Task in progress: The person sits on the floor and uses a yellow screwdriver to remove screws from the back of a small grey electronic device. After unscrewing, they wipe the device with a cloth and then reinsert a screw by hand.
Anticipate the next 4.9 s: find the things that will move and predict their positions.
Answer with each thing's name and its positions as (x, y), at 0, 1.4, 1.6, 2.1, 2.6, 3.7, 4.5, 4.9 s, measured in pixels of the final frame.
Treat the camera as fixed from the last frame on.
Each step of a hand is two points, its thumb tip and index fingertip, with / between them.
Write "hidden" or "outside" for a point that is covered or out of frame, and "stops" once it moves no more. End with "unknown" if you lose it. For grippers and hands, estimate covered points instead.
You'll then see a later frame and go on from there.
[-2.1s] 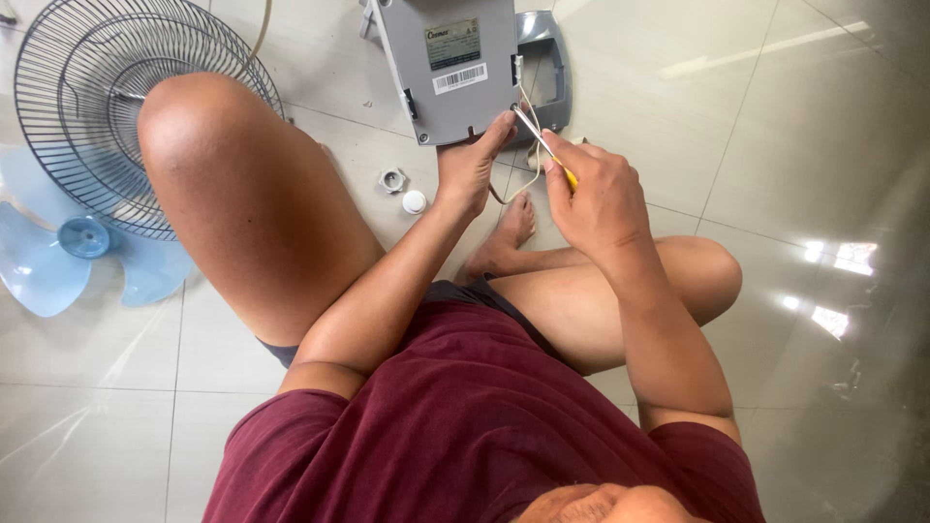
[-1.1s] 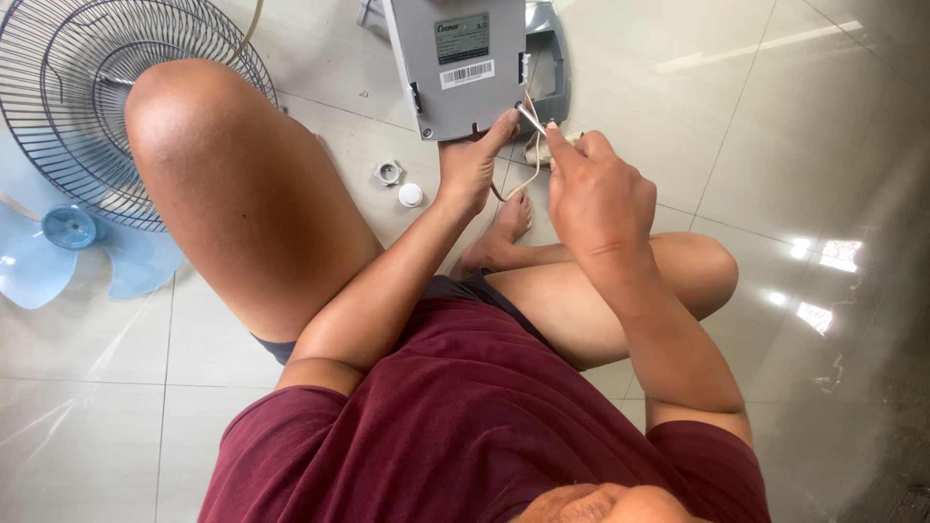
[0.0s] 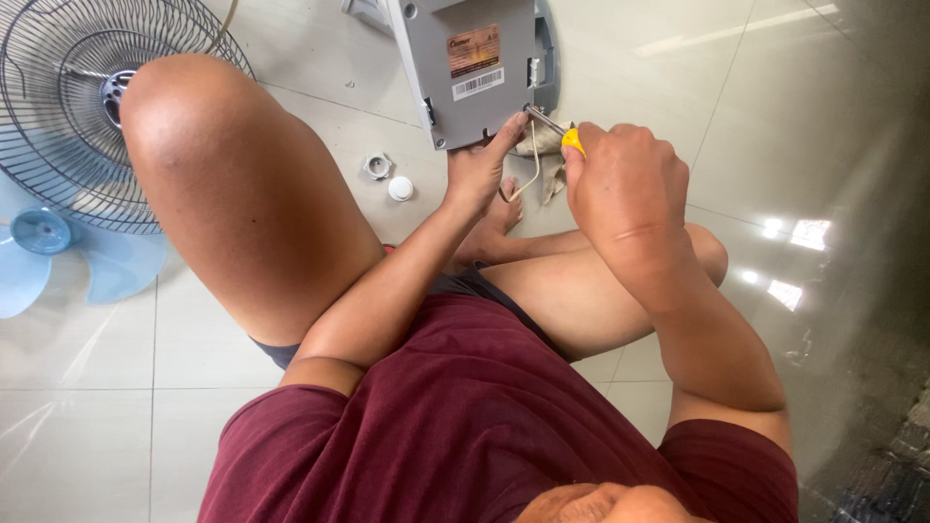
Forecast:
right hand: (566, 155)/(589, 158) (570, 158)/(564, 128) (566, 174)/(551, 141) (558, 148)/(577, 152) (581, 158)/(569, 127) (568, 157)/(553, 134) (561, 150)/(546, 126) (558, 154)/(546, 127)

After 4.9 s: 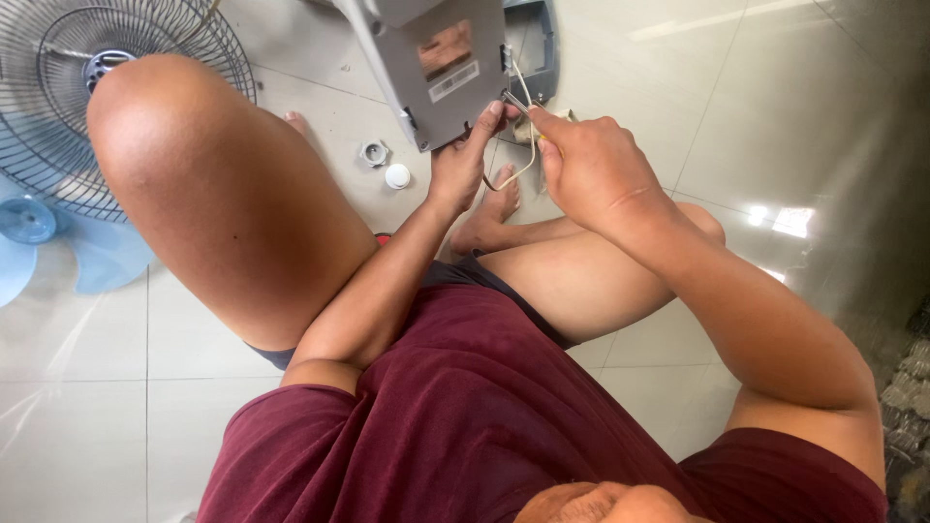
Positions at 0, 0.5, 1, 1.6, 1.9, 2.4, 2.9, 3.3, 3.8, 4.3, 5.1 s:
grey fan body with base: (439, 58) (445, 63) (417, 63) (427, 64) (421, 61) (406, 57) (387, 47) (386, 30) (398, 49) (418, 78) (488, 70)
yellow-handled screwdriver: (548, 134) (558, 128) (545, 136) (536, 128) (539, 127) (531, 121) (521, 90) (516, 85) (513, 86) (535, 86) (539, 146)
left hand: (494, 110)/(508, 107) (491, 112)/(500, 113) (484, 112)/(496, 121) (482, 115)/(495, 116) (481, 114)/(494, 120) (476, 103)/(487, 117) (461, 103)/(470, 103) (476, 117)/(466, 133) outside (440, 47)/outside (477, 83)/(438, 26)
right hand: (545, 143)/(532, 116) (569, 153)/(538, 114) (552, 164)/(547, 110) (539, 128)/(528, 128) (548, 141)/(534, 120) (539, 132)/(528, 105) (502, 94)/(503, 91) (485, 85)/(505, 75) (484, 92)/(500, 82) (521, 89)/(526, 80) (537, 150)/(527, 125)

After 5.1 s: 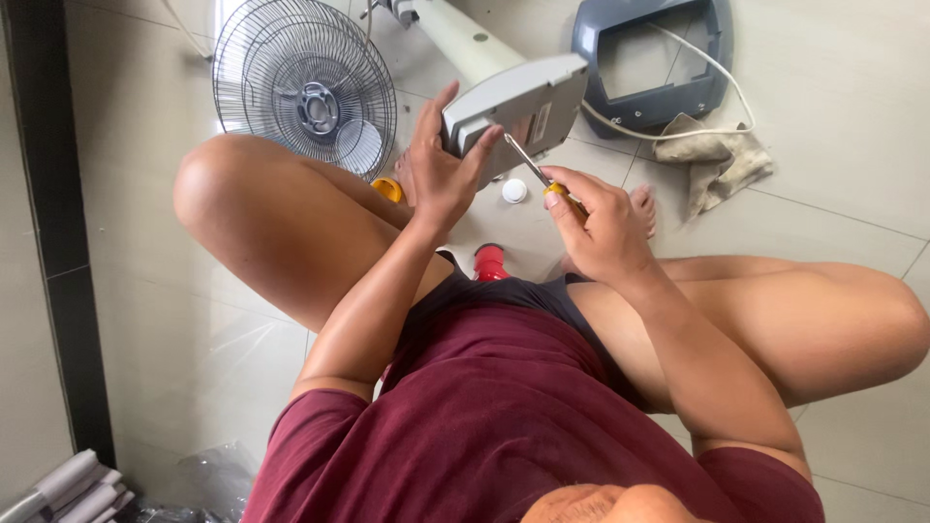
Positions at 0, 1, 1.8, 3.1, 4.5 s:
grey fan body with base: (511, 113) (500, 133) (506, 138) stops
yellow-handled screwdriver: (555, 189) (540, 180) (537, 179) (536, 182) (547, 182)
left hand: (500, 128)/(456, 84) (497, 129)/(471, 98) (493, 134)/(469, 104) stops

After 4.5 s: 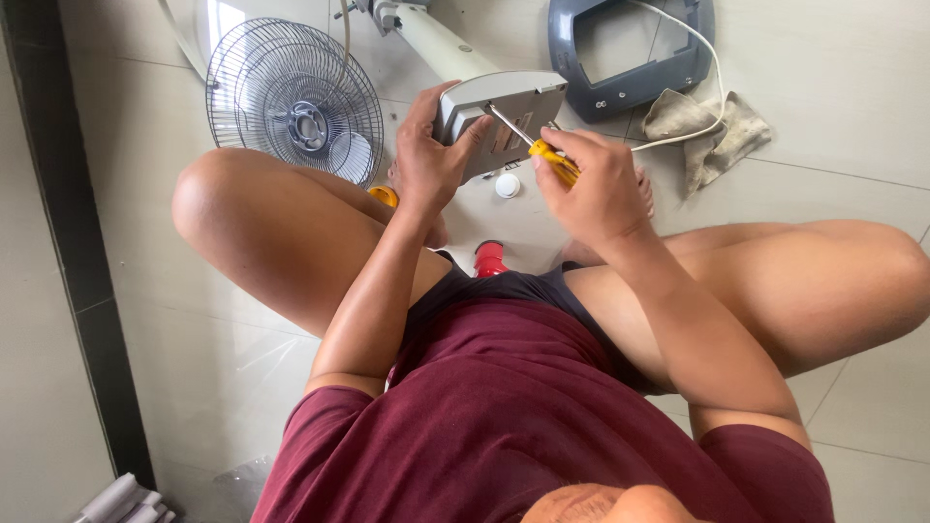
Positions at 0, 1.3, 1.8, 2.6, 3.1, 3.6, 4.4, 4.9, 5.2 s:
right hand: (537, 159)/(544, 126) (544, 174)/(532, 134) (535, 158)/(544, 172) (538, 170)/(540, 129) (541, 155)/(547, 152) (534, 167)/(539, 135) (533, 165)/(544, 132) (543, 157)/(543, 135) (535, 160)/(553, 135)

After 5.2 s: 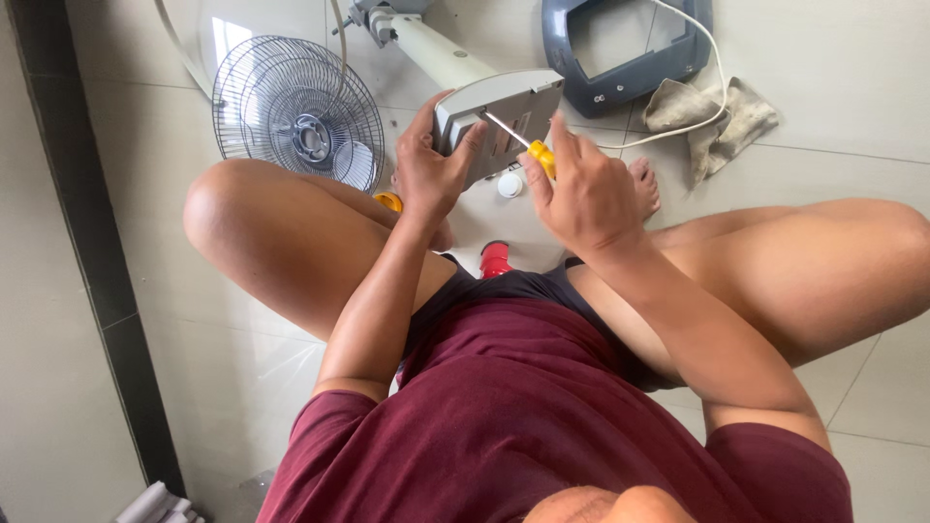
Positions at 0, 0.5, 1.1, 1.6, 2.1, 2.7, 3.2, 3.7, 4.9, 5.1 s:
right hand: (528, 158)/(545, 131) (529, 155)/(543, 123) (535, 148)/(543, 135) (542, 143)/(545, 139) (534, 141)/(543, 122) (545, 153)/(540, 132) (540, 153)/(541, 131) (540, 150)/(543, 131) (533, 158)/(548, 122) (539, 145)/(546, 132)

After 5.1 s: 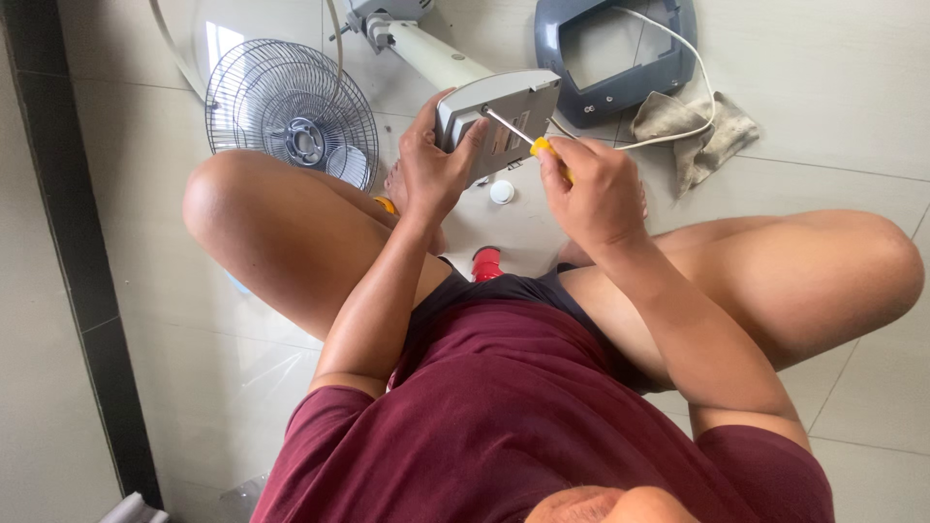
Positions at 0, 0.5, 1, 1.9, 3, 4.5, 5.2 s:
yellow-handled screwdriver: (541, 147) (540, 143) (540, 148) (540, 146) (576, 134) (543, 110) (547, 109)
left hand: (483, 120)/(459, 91) (482, 118)/(458, 89) (482, 120)/(458, 91) (482, 116)/(459, 89) (486, 121)/(464, 91) (497, 130)/(478, 96) (499, 130)/(477, 98)
right hand: (540, 153)/(546, 141) (545, 153)/(548, 138) (542, 158)/(547, 141) (541, 154)/(545, 134) (549, 141)/(558, 135) (507, 112)/(512, 120) (508, 115)/(512, 118)

